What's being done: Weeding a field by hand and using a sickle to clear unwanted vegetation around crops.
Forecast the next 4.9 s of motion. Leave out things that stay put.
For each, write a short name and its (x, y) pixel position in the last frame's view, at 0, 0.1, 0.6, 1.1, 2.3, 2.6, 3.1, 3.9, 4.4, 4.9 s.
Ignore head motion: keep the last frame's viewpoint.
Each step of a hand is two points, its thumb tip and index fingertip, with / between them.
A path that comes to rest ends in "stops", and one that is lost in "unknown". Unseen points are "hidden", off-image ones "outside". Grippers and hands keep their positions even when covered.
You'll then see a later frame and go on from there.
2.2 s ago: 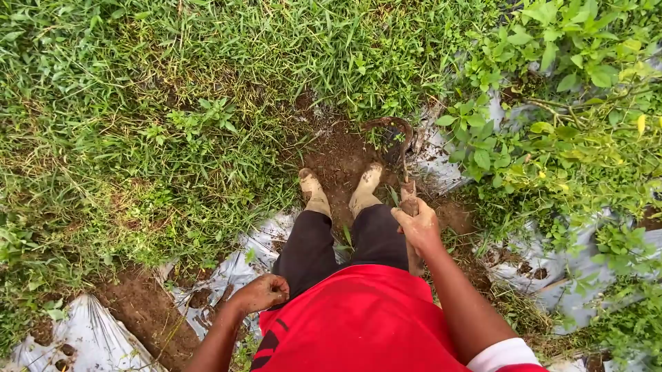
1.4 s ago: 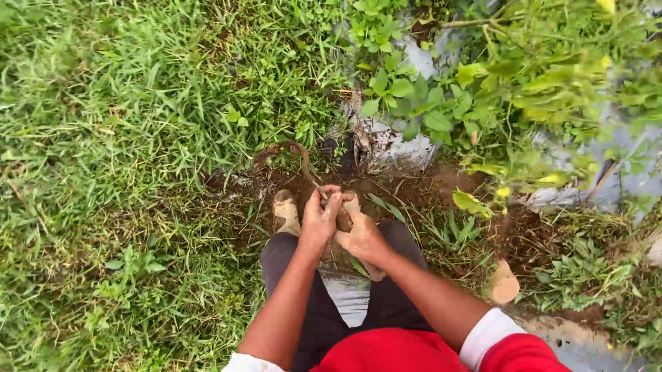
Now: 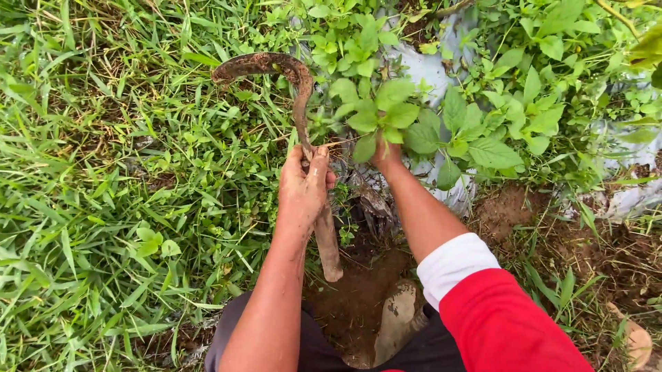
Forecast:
sickle with wooden handle: (310, 160) (311, 160) (312, 163) (423, 181) (431, 197) (426, 190) (417, 188) (393, 197) (395, 195) (406, 194)
small leafy weed: (381, 114) (394, 103) (420, 100) hidden hidden hidden hidden hidden hidden hidden
left hand: (323, 149)/(326, 156) (323, 151)/(326, 158) (324, 152)/(327, 158) (434, 195)/(428, 185) (357, 154)/(368, 130) (362, 149)/(355, 144) (361, 155)/(354, 148) (356, 148)/(353, 143) (360, 144)/(355, 136) (363, 131)/(363, 122)
right hand: (370, 128)/(398, 118) (375, 124)/(403, 121) (383, 119)/(396, 121) (401, 235)/(405, 223) (415, 234)/(429, 231) (404, 228)/(416, 228) (413, 225)/(424, 221) (387, 238)/(400, 233) (387, 233)/(402, 230) (398, 235)/(412, 231)

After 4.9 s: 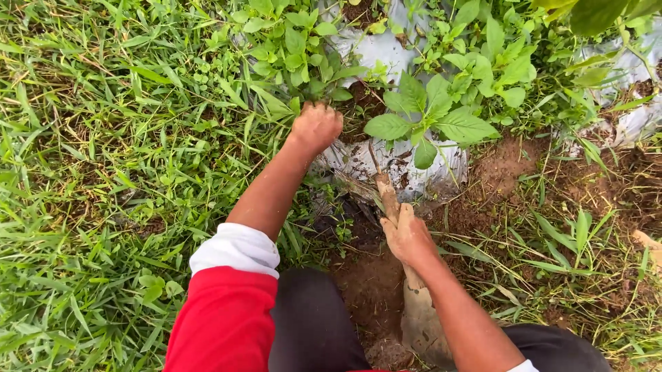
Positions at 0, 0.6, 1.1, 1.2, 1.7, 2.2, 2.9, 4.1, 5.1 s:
sickle with wooden handle: (383, 181) (380, 178) (418, 156) (390, 173) (376, 181) (394, 188) (455, 175) (467, 174) (482, 173)
bunch of broadleaf weeds with roots: (426, 121) (426, 121) (426, 121) (426, 121) (426, 121) (426, 121) (426, 121) (426, 121) (342, 99)
left hand: (332, 127)/(330, 118) (319, 131)/(319, 130) (317, 134)/(320, 128) (318, 134)/(320, 126) (318, 131)/(317, 118) (319, 123)/(317, 117) (359, 154)/(357, 151) (348, 136)/(347, 127) (339, 137)/(357, 134)
right hand: (382, 224)/(399, 215) (376, 216)/(392, 210) (401, 200)/(407, 201) (387, 211)/(390, 208) (381, 221)/(387, 223) (385, 227)/(404, 219) (453, 224)/(464, 216) (454, 226)/(462, 222) (462, 225)/(472, 225)

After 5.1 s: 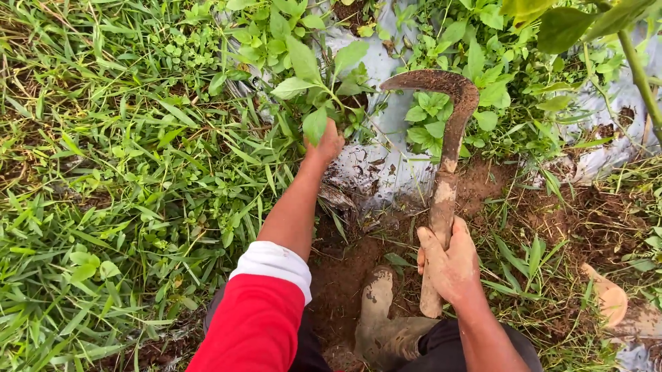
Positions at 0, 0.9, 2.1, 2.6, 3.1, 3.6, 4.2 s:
sickle with wooden handle: (447, 181) (429, 182) (446, 180) (451, 182) (455, 181) (461, 186) (459, 186)
bunch of broadleaf weeds with roots: (321, 91) (265, 89) (333, 61) (339, 54) (349, 50) (337, 57) (369, 52)
left hand: (316, 132)/(335, 131) (309, 116)/(311, 120) (324, 119)/(324, 106) (341, 114)/(334, 88) (340, 97)/(341, 84) (338, 100)/(340, 104) (349, 82)/(329, 74)
right hand: (422, 230)/(431, 232) (411, 225)/(422, 224) (424, 226)/(433, 225) (429, 229)/(435, 228) (432, 231)/(440, 230) stops

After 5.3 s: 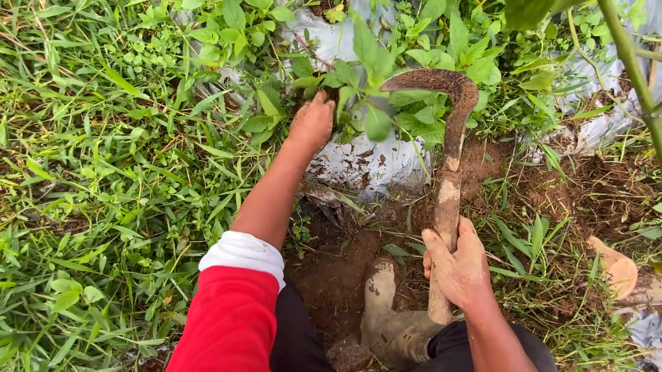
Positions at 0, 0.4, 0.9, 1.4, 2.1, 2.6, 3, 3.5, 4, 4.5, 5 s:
sickle with wooden handle: (450, 178) (438, 176) (364, 184) (323, 193) (270, 233) (317, 194) (306, 203) (298, 227) (341, 187) (329, 193) (331, 194)
bunch of broadleaf weeds with roots: (352, 83) (256, 62) (154, 94) (104, 101) (61, 193) (162, 154) (192, 159) (58, 165) (111, 136) (248, 158) (336, 161)
left hand: (314, 118)/(325, 119) (292, 112)/(276, 106) (177, 114)/(164, 103) (119, 125)/(111, 117) (94, 252)/(81, 240) (173, 239)/(162, 210) (170, 222)/(167, 221) (45, 247)/(32, 252) (172, 208)/(143, 188) (305, 208)/(281, 209) (403, 225)/(380, 207)
right hand: (427, 232)/(436, 232) (414, 231)/(424, 227) (343, 227)/(350, 225) (303, 236)/(309, 234) (284, 292)/(296, 264) (312, 257)/(322, 249) (304, 266)/(317, 248) (301, 283)/(312, 280) (334, 227)/(336, 227) (345, 227)/(346, 210) (423, 229)/(404, 216)

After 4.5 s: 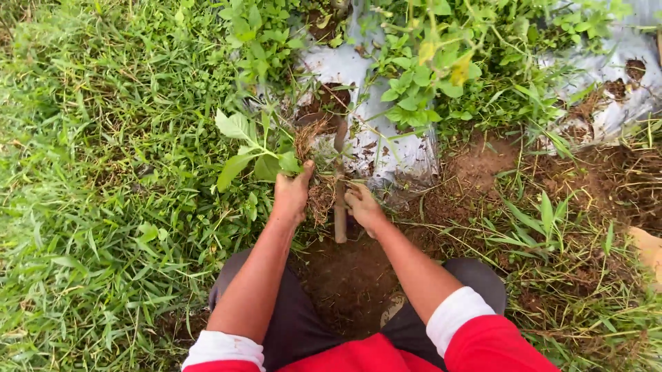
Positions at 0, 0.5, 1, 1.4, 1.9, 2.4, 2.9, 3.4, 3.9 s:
sickle with wooden handle: (339, 176) (341, 176) (342, 177) (342, 177) (342, 177) (333, 182) (333, 182) (341, 178) (375, 166)
bunch of broadleaf weeds with roots: (277, 153) (349, 158) (435, 160) (545, 207) (581, 264) (581, 264) (581, 264) hidden hidden
left hand: (308, 163)/(295, 173) (392, 184)/(375, 174) (478, 240)/(466, 214) (589, 265)/(591, 237) (432, 217)/(427, 202) (349, 199)/(323, 192) (338, 205)/(321, 195) (352, 204)/(335, 193) (307, 189)/(301, 167)
right hand: (348, 192)/(352, 185) (407, 185)/(399, 186) (463, 201)/(453, 192) (596, 224)/(567, 231) (614, 318)/outside (630, 271)/outside (364, 234)/(365, 223) (352, 231)/(362, 211) (368, 206)/(372, 204)

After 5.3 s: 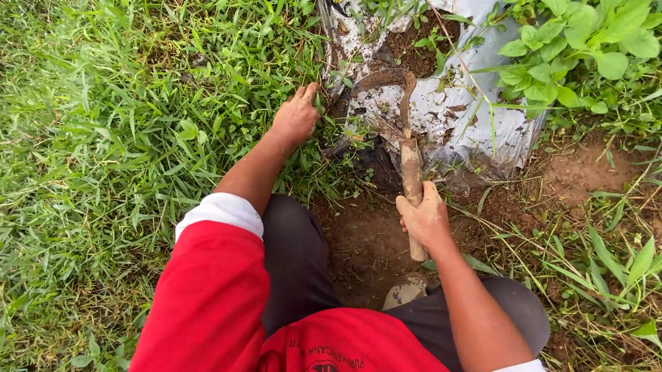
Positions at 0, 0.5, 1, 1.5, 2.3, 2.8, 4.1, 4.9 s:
sickle with wooden handle: (409, 150) (409, 151) (381, 159) (414, 146) (394, 151) (362, 153) (366, 147) (349, 151)
left hand: (312, 110)/(316, 111) (311, 117)/(321, 112) (302, 111)/(307, 113) (326, 120)/(333, 123) (316, 121)/(315, 100) (311, 119)/(306, 84) (305, 123)/(300, 110) (297, 128)/(295, 120)
right hand: (400, 200)/(408, 197) (402, 201)/(412, 199) (381, 201)/(398, 193) (400, 191)/(421, 184) (387, 198)/(405, 190) (366, 197)/(382, 186) (372, 192)/(388, 181) (357, 201)/(376, 192)

